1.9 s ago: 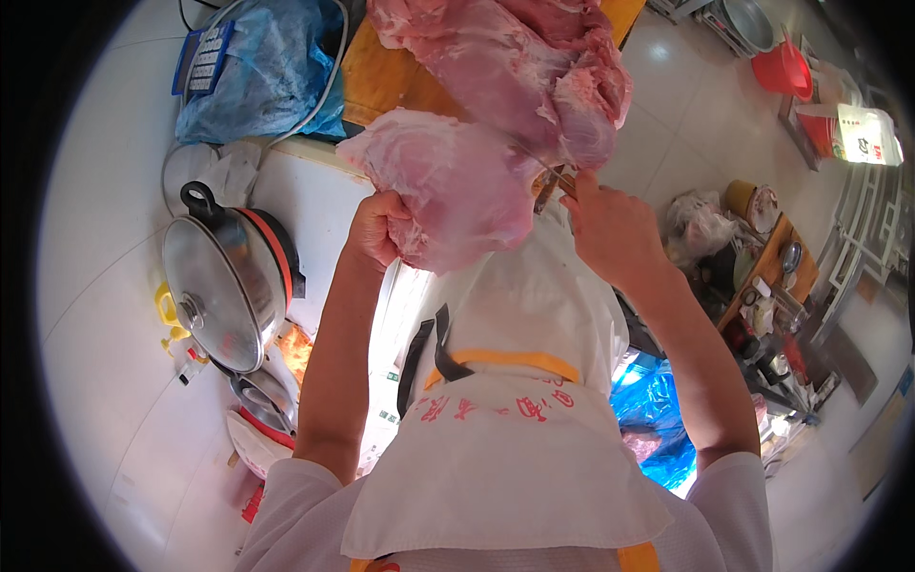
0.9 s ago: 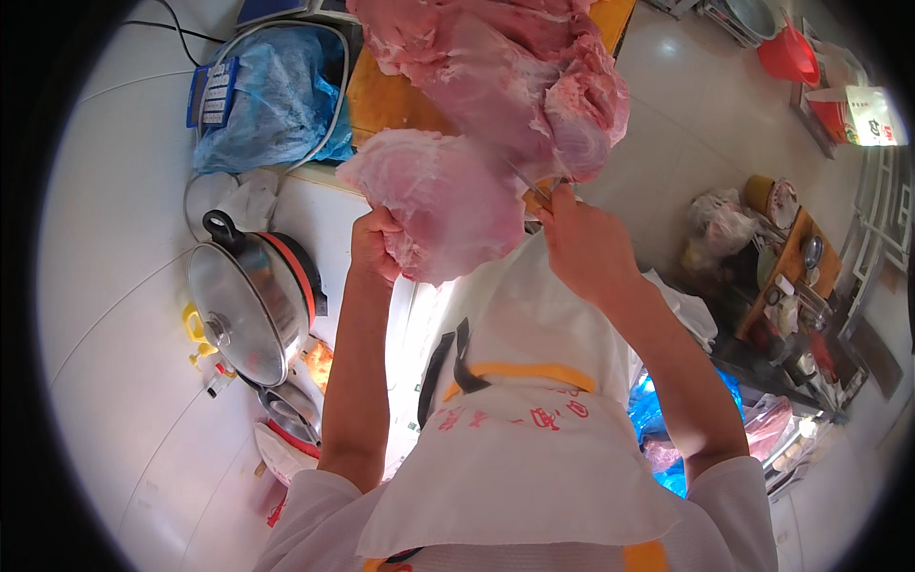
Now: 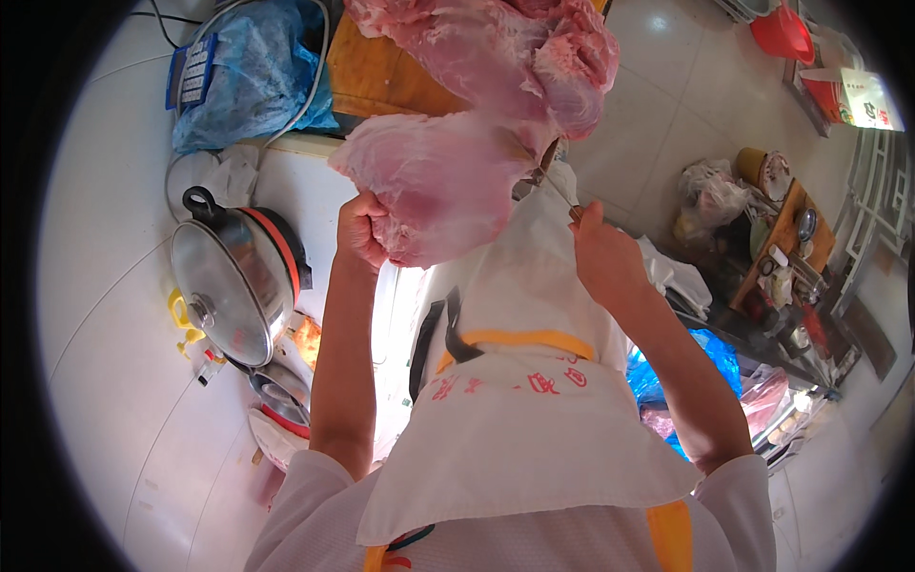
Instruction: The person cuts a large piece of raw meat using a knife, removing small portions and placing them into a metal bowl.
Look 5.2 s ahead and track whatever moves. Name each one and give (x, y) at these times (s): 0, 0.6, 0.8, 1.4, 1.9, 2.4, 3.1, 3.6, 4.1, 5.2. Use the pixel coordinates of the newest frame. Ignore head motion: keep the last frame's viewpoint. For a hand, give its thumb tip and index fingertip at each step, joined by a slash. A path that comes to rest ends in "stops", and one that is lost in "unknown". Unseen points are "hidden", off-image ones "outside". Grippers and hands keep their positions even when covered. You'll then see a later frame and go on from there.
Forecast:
wooden-handled knife: (560, 192) (511, 168) (505, 156) (547, 191) (512, 170) (540, 201) (604, 115) outside outside outside
rounded chunk of raw meat: (432, 183) (413, 185) (422, 183) (404, 202) (385, 175) (355, 175) (344, 136) (366, 70) (447, 46) outside
left hand: (382, 207)/(398, 175) (363, 210)/(378, 180) (371, 203)/(386, 177) (357, 234)/(369, 199) (335, 213)/(345, 173) (309, 213)/(318, 175) (244, 106)/(259, 43) (376, 50)/(399, 9) (398, 21)/outside (438, 6)/outside
right hand: (574, 229)/(592, 229) (528, 205)/(544, 186) (519, 184)/(536, 168) (567, 241)/(586, 236) (518, 198)/(538, 185) (552, 237)/(567, 231) (472, 224)/(516, 116) (404, 189)/(412, 142) outside outside

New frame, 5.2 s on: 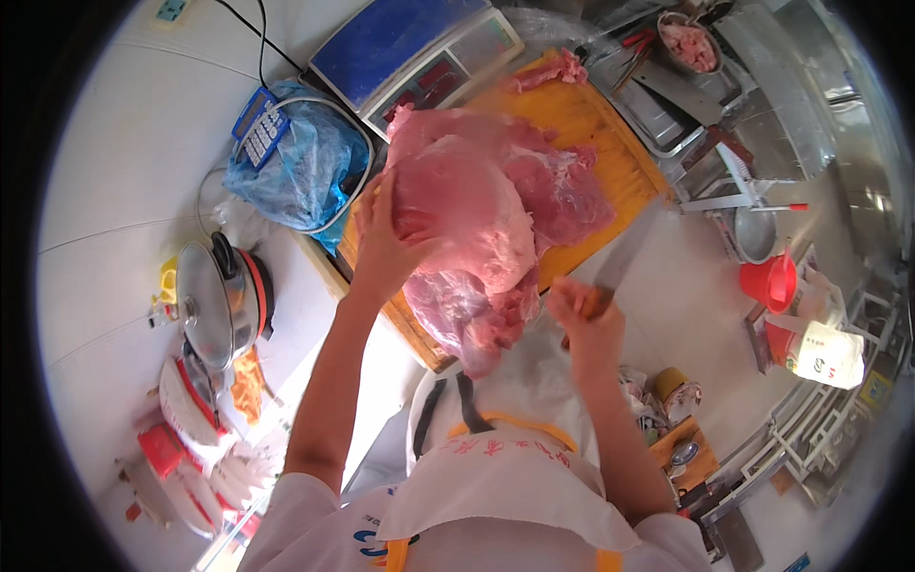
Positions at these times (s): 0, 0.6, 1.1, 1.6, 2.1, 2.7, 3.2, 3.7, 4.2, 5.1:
wooden-handled knife: (615, 269) (471, 132) (494, 128) (525, 154) (582, 99) (557, 189) (541, 227) (545, 248) (547, 240) (547, 263)
rounded chunk of raw meat: (460, 210) (458, 233) (438, 230) (457, 188) (470, 183) (470, 184) (476, 174) (476, 185) (471, 198) (492, 199)
left hand: (435, 240)/(390, 182) (443, 259)/(442, 245) (409, 269)/(418, 241) (412, 238)/(396, 232) (553, 216)/(543, 202) (509, 225)/(504, 223) (505, 239)/(501, 236) (516, 256)/(512, 257) (533, 268)/(528, 264) (521, 281)/(518, 273)
right hand: (547, 301)/(556, 289) (469, 209)/(491, 189) (487, 239)/(490, 197) (531, 225)/(550, 212) (573, 173)/(586, 163) (595, 221)/(600, 224) (581, 251)/(581, 245) (589, 275)/(592, 260) (590, 274)/(586, 255) (568, 313)/(571, 290)

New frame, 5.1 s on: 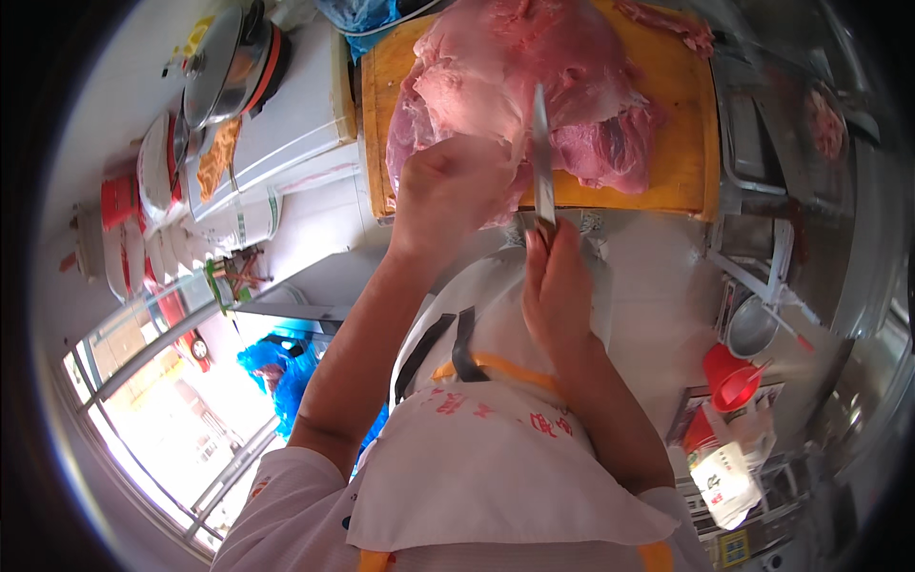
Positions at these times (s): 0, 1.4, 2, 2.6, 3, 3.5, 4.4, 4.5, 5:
wooden-handled knife: (543, 179) (519, 199) (528, 158) (490, 181) (481, 210) (603, 115) (489, 110) (500, 107) (523, 115)
rounded chunk of raw meat: (525, 71) (492, 75) (490, 78) (481, 70) (475, 72) (493, 64) (511, 63) stops
left hand: (499, 171)/(502, 162) (472, 201)/(470, 199) (410, 196)/(412, 182) (394, 189)/(388, 182) (377, 204)/(372, 198) (415, 111)/(425, 86) (407, 93)/(409, 86) (399, 101)/(403, 93) (475, 116)/(466, 100)
right hand: (530, 242)/(550, 222) (509, 244)/(522, 235) (505, 215)/(516, 213) (483, 227)/(495, 223) (475, 258)/(486, 255) (549, 156)/(569, 168) (503, 156)/(506, 152) (514, 153)/(513, 154) (534, 164)/(530, 169)

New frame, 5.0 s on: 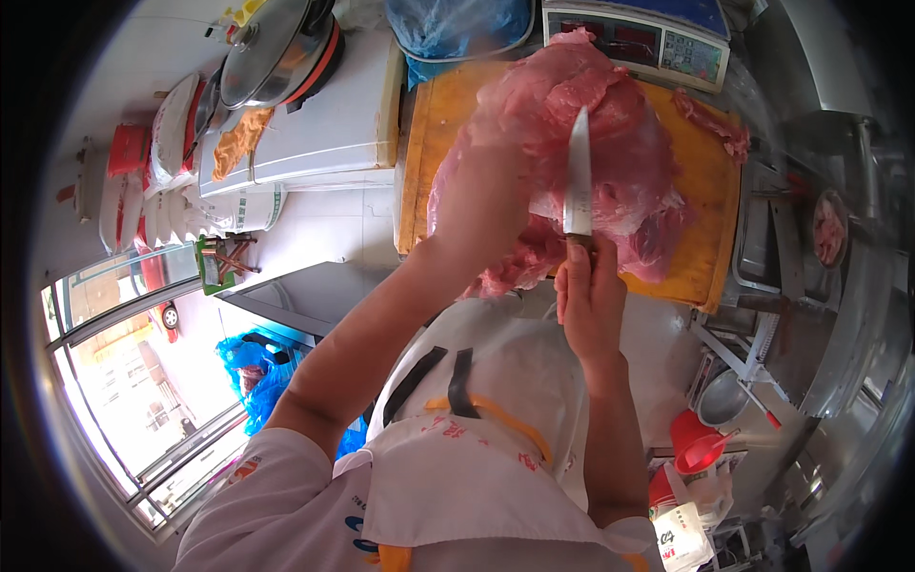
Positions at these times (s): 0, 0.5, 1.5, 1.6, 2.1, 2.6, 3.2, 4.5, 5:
wooden-handled knife: (579, 197) (541, 205) (505, 250) (507, 267) (504, 275) (524, 242) (527, 243) (457, 298) (472, 286)
rounded chunk of raw meat: (575, 140) (580, 140) (573, 146) (572, 147) (568, 146) (572, 146) (584, 163) (562, 170) (559, 170)
left hand: (534, 187)/(528, 168) (513, 188)/(518, 174) (477, 179)/(499, 166) (467, 178)/(495, 161) (456, 163)/(474, 160) (483, 183)/(479, 159) (511, 200)/(516, 193) (441, 192)/(439, 186) (436, 186)/(434, 190)
right hand: (580, 247)/(573, 249) (532, 259)/(541, 249) (495, 295)/(510, 280) (496, 314)/(510, 298) (496, 324)/(510, 307) (508, 292)/(521, 279) (503, 297)/(517, 286) (453, 341)/(467, 334) (452, 330)/(468, 322)

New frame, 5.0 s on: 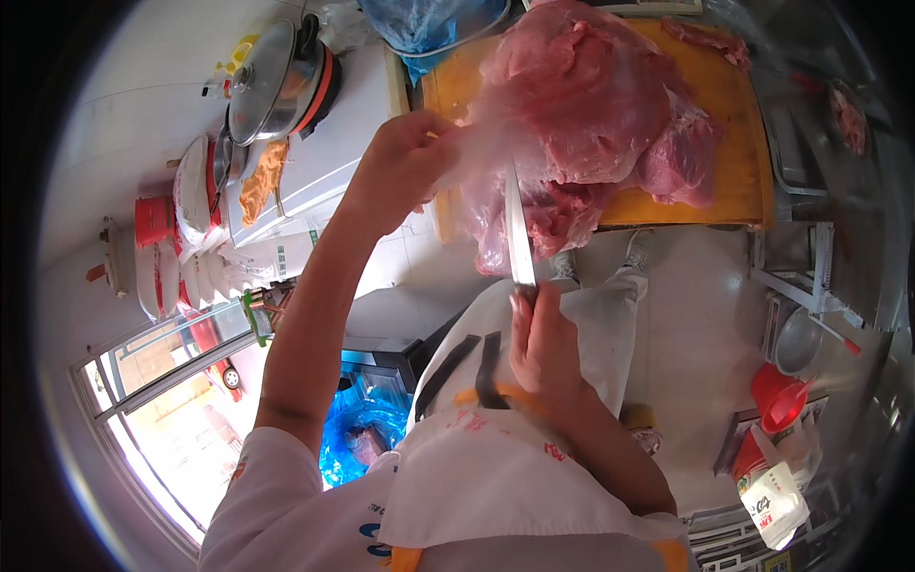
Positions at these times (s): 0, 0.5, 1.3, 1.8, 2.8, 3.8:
wooden-handled knife: (520, 250) (537, 232) (520, 191) (513, 196) (496, 219) (495, 236)
rounded chunk of raw meat: (575, 100) (570, 97) (579, 89) (573, 90) (552, 94) (535, 103)
left hand: (457, 144)/(456, 152) (446, 147)/(456, 138) (498, 121)/(496, 134) (500, 128)/(481, 156) (458, 132)/(454, 169) (428, 133)/(436, 166)
right hand: (509, 303)/(525, 290) (529, 288)/(538, 278) (506, 246)/(514, 239) (502, 245)/(518, 246) (486, 274)/(503, 269) (480, 285)/(498, 280)

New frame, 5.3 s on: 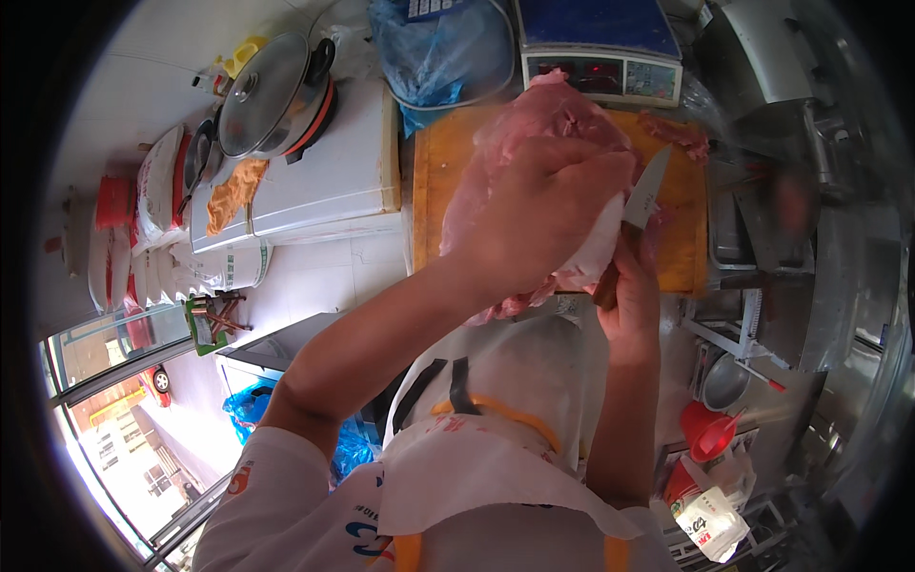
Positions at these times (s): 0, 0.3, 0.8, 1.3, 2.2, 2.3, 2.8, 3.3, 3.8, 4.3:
wooden-handled knife: (639, 207) (745, 143) (660, 169) (623, 217) (574, 216) (568, 228) (568, 266) (568, 292) (570, 268) (563, 294)
rounded chunk of raw meat: (558, 193) (633, 159) (571, 168) (571, 167) (581, 170) (580, 169) (573, 166) stops
left hand: (612, 168)/(623, 178) (667, 108)/(673, 124) (530, 216)/(526, 211) (563, 212)/(565, 189) (542, 193)/(543, 195) (537, 189)/(537, 194) (526, 180)/(524, 178) (518, 173)/(508, 178) (536, 244)/(528, 216) (526, 242)/(523, 206)
right hand: (621, 228)/(613, 216) (702, 167)/(697, 152) (637, 217)/(648, 230) (613, 264)/(617, 278) (586, 272)/(594, 265) (581, 283)/(589, 278) (582, 308)/(590, 303) (581, 332)/(586, 328) (576, 312)/(581, 307) (565, 335)/(574, 334)

